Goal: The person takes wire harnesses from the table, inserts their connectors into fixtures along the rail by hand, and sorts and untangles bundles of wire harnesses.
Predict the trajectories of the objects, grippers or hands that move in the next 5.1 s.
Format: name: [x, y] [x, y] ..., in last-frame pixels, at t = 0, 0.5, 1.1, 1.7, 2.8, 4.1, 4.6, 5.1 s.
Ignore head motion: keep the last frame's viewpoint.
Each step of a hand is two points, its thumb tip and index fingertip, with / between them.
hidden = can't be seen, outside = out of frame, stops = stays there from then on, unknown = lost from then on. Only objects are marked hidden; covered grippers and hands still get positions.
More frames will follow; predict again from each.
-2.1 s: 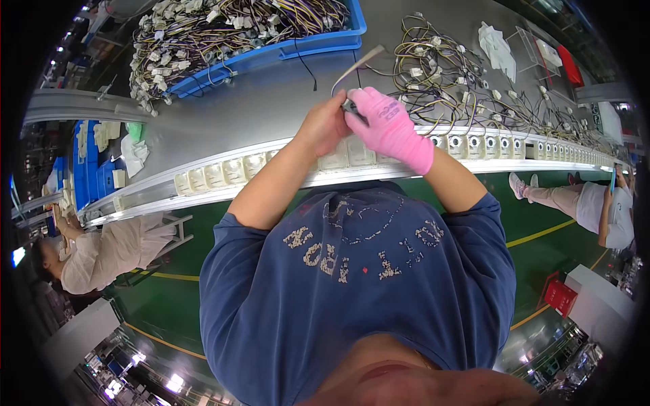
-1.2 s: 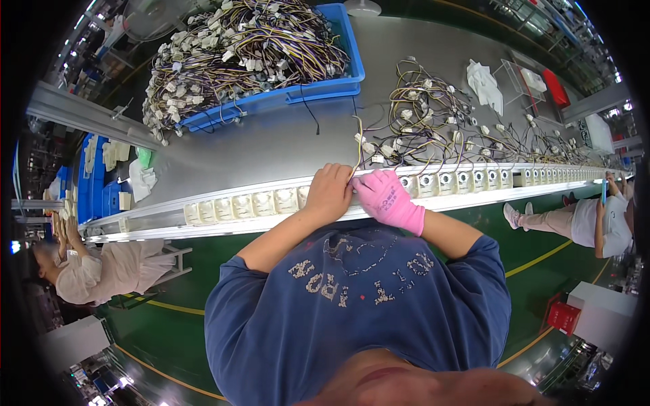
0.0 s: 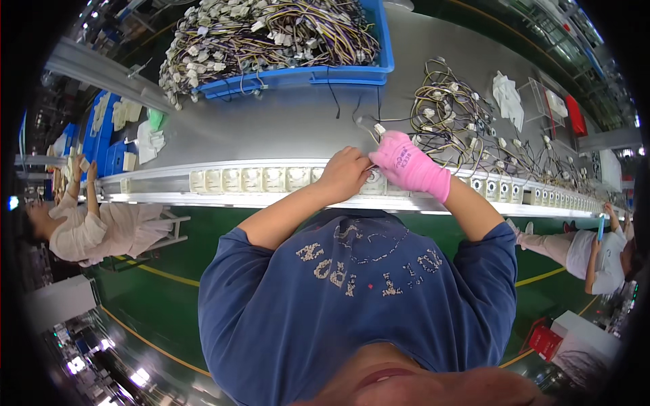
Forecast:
wire harness with white connector: [373, 144] [379, 156] stops
wire harness with white connector: hidden hidden hidden hidden [491, 72] [394, 55] [338, 109] [314, 118]
left hand: [366, 172]/[367, 166] [371, 176]/[367, 171] [369, 173]/[367, 169] [365, 174]/[368, 169] [366, 133]/[368, 128] [324, 88]/[327, 103] [330, 109]/[322, 108] [307, 110]/[315, 124]
right hand: [383, 167]/[371, 155] [388, 182]/[386, 172] [382, 171]/[384, 165] [386, 175]/[386, 170] [525, 35]/[517, 33] [540, 33]/[515, 2] [364, 111]/[356, 92] [388, 116]/[376, 95]

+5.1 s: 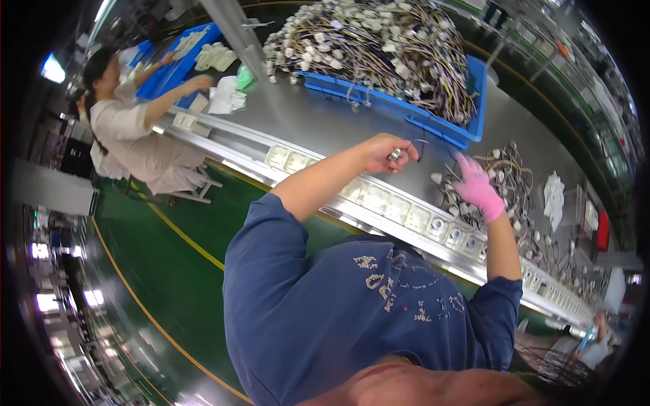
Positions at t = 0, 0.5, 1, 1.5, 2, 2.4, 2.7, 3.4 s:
wire harness with white connector: [408, 150] [438, 159] [441, 199] [444, 203] [447, 190] [444, 189] [443, 187] [436, 186]
left hand: [405, 141]/[408, 156] [429, 160]/[430, 174] [408, 207]/[410, 204] [406, 207]/[413, 200] [411, 207]/[411, 202] stops
right hand: [464, 174]/[461, 152] [423, 186]/[432, 177] [411, 221]/[419, 213] [414, 223]/[415, 215] [422, 214]/[422, 201] [424, 215]/[423, 202] [427, 221]/[427, 209] [427, 215]/[430, 210]

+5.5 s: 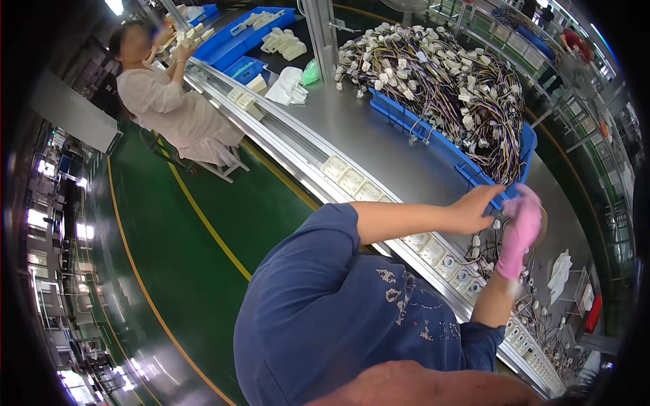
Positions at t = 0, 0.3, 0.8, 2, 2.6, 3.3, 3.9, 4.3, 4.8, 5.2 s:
wire harness with white connector: [511, 205] [469, 207] [484, 169] [477, 207] [486, 206] [498, 219] [498, 198] [476, 194] [456, 197] [450, 194]
left hand: [490, 218]/[501, 188] [474, 213]/[482, 196] [473, 161]/[471, 178] [490, 226]/[500, 224] [501, 209]/[504, 224] [505, 212]/[503, 223] [508, 163]/[504, 178] [482, 168]/[480, 182] [455, 213]/[452, 226] [452, 208]/[441, 219]
right hand: [526, 199]/[520, 189] [469, 211]/[472, 205] [537, 244]/[537, 244] [496, 223]/[494, 221] [505, 237]/[502, 232] [505, 238]/[505, 237] [522, 252]/[526, 246] [462, 219]/[465, 209] [467, 223]/[452, 205] [445, 233]/[456, 217]

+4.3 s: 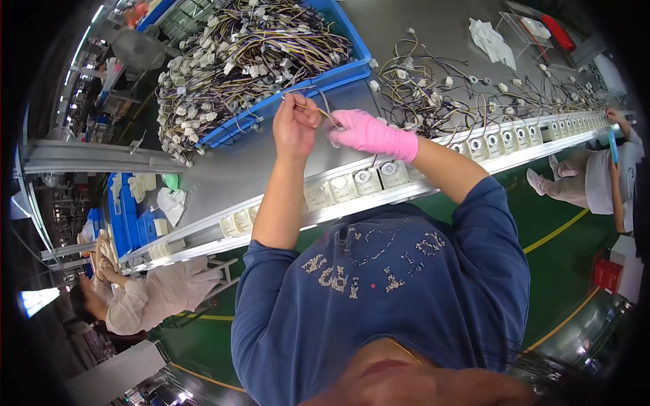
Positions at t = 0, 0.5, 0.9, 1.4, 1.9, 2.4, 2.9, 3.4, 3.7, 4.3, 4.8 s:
wire harness with white connector: [317, 109] [305, 134] [297, 141] [306, 160] [305, 157] [312, 154] [309, 150] [336, 151] [336, 146] [337, 146] [343, 146]
left hand: [286, 94]/[299, 102] [323, 142]/[337, 150] [314, 144]/[318, 162] [336, 184]/[333, 182] [338, 183]/[335, 175] [338, 184]/[336, 174] [339, 181]/[338, 177] [341, 179]/[337, 175] [342, 179]/[339, 175] [339, 182]/[338, 176] [337, 185]/[335, 177]
right hand: [331, 140]/[330, 126] [331, 141]/[311, 143] [329, 171]/[325, 145] [349, 193]/[349, 180] [348, 191]/[341, 177] [347, 189]/[348, 182] [351, 179]/[329, 164] [361, 175]/[358, 165] [351, 181]/[347, 174] [359, 176]/[358, 171] [372, 75]/[373, 56]

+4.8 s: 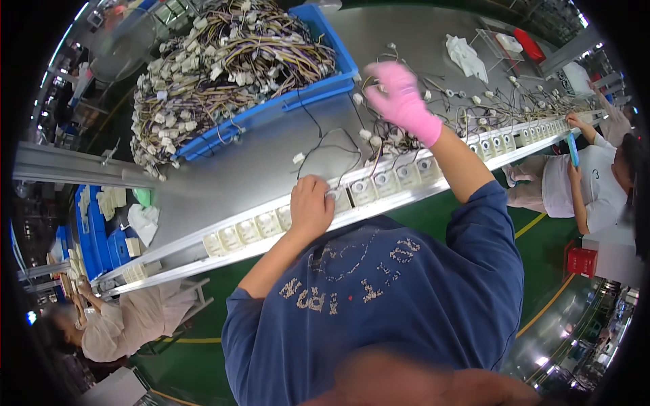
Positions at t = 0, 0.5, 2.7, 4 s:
wire harness with white connector: hidden [441, 29] [299, 167] [301, 180]
left hand: [328, 197]/[327, 190] [327, 197]/[327, 187] [278, 155]/[296, 147] [303, 205]/[303, 196]
right hand: [368, 89]/[370, 71] [462, 24]/[450, 23] [298, 183]/[304, 168] [314, 212]/[310, 200]

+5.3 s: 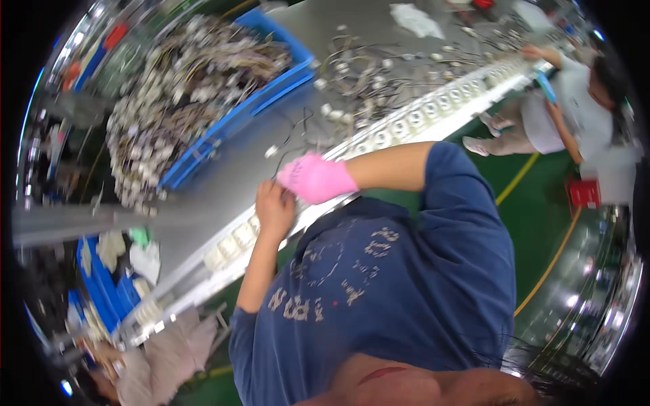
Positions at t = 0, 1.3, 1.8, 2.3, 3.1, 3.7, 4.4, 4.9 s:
wire harness with white connector: [285, 157] hidden [295, 145] stops
row of white plastic housings: [148, 312] [148, 312] [148, 312] [148, 312] [148, 312] [165, 298] [195, 271] [201, 267]
left hand: [289, 194]/[286, 191] [132, 377]/[156, 376] outside outside [161, 289]/[152, 293] [147, 303]/[146, 307] [171, 269]/[178, 283] [180, 259]/[185, 276]
right hand: [301, 190]/[297, 185] [296, 172]/[289, 168] [278, 190]/[269, 187] [286, 192]/[277, 189] [275, 204]/[268, 197] [249, 236]/[240, 227] [252, 245]/[249, 230] [280, 225]/[279, 210]

